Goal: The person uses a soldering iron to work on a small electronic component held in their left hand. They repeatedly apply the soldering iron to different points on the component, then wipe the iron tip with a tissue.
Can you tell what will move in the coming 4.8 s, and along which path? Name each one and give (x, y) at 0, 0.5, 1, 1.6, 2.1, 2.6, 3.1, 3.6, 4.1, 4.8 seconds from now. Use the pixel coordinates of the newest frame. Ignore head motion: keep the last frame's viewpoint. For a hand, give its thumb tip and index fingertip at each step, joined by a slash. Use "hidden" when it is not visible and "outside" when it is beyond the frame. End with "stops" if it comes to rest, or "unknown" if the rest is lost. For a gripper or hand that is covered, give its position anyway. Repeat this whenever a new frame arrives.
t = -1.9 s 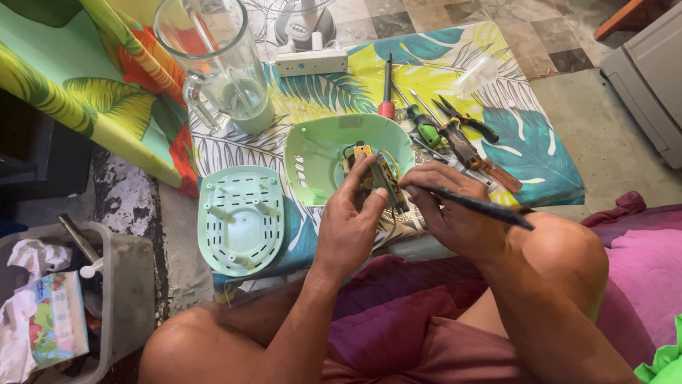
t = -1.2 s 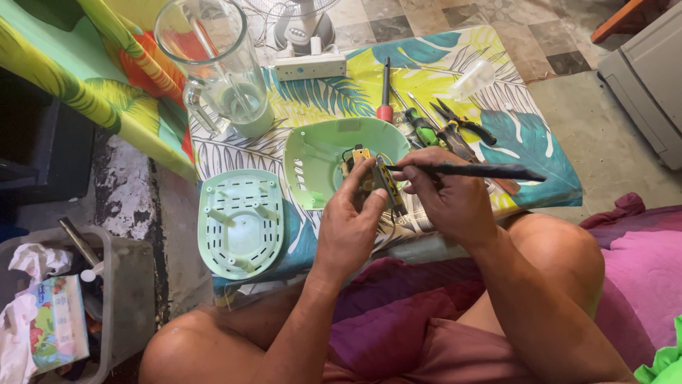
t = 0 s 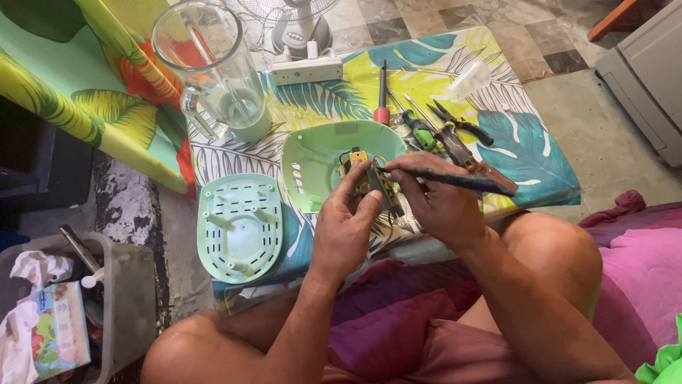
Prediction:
long black pointed tool: (450, 179) (446, 180) (448, 181) (458, 177) (451, 185) (446, 186) (447, 188) (462, 169) (456, 174) (448, 183)

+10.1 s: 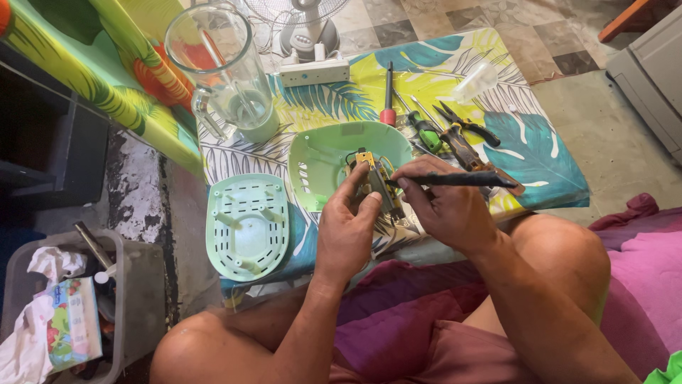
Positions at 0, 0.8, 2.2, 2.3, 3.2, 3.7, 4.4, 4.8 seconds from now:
long black pointed tool: (454, 180) (454, 175) (452, 179) (453, 177) (454, 177) (468, 173) (454, 186) (456, 183)

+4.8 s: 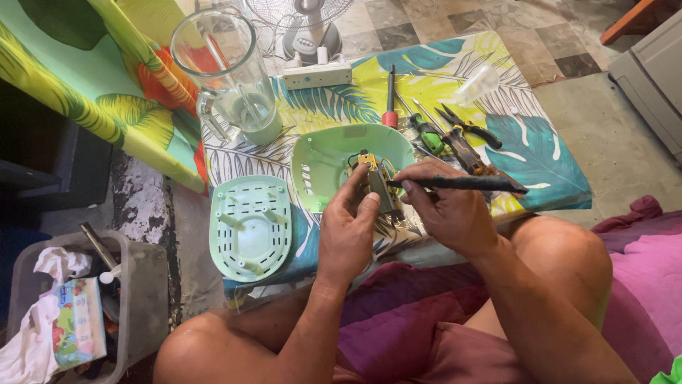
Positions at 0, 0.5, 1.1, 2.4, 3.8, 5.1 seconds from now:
long black pointed tool: (458, 183) (459, 183) (472, 183) (463, 183) (463, 181) (457, 173)

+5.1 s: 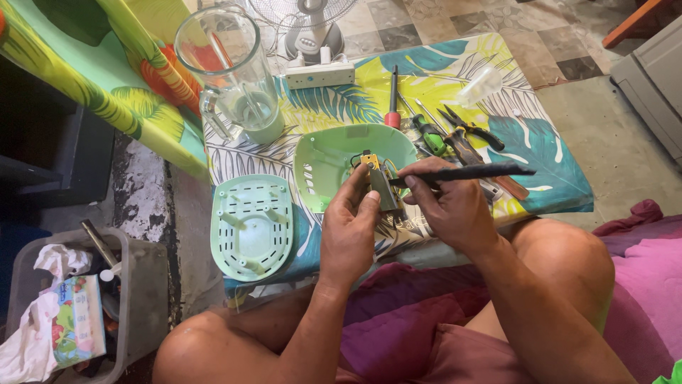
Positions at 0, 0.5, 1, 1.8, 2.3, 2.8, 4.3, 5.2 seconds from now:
long black pointed tool: (462, 174) (464, 176) (466, 175) (471, 172) (464, 169) (462, 174) (461, 178) (422, 175)
right hand: (412, 179)/(405, 174) (413, 181)/(407, 175) (412, 183)/(405, 177) (414, 176)/(408, 171) (410, 171)/(404, 165) (408, 173)/(402, 166) (410, 179)/(403, 170) (423, 181)/(431, 182)

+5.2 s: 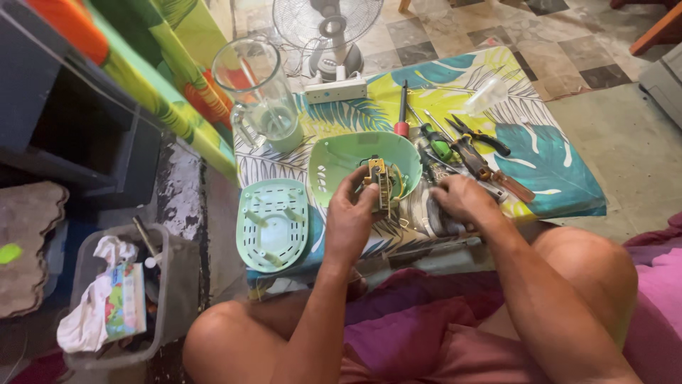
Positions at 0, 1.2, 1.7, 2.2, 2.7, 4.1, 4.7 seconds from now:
long black pointed tool: (430, 183) hidden (442, 172) stops
colorful tissue pack: (117, 304) (145, 288) (201, 257) (308, 278) (353, 282) (125, 282) (125, 282)
white tissue sheet: hidden hidden hidden (314, 263) (350, 285) (360, 254) (408, 257)
left hand: (374, 185)/(368, 166) (171, 300)/(139, 305) (215, 299)/(194, 277) (286, 279)/(255, 249) (347, 292)/(317, 268) (339, 255)/(336, 248) (395, 241)/(399, 245)
right hand: (431, 189)/(441, 192) (369, 221)/(379, 164) (284, 285)/(279, 218) (335, 271)/(330, 227) (381, 264)/(374, 254) (372, 223)/(367, 215) (475, 187)/(475, 166)

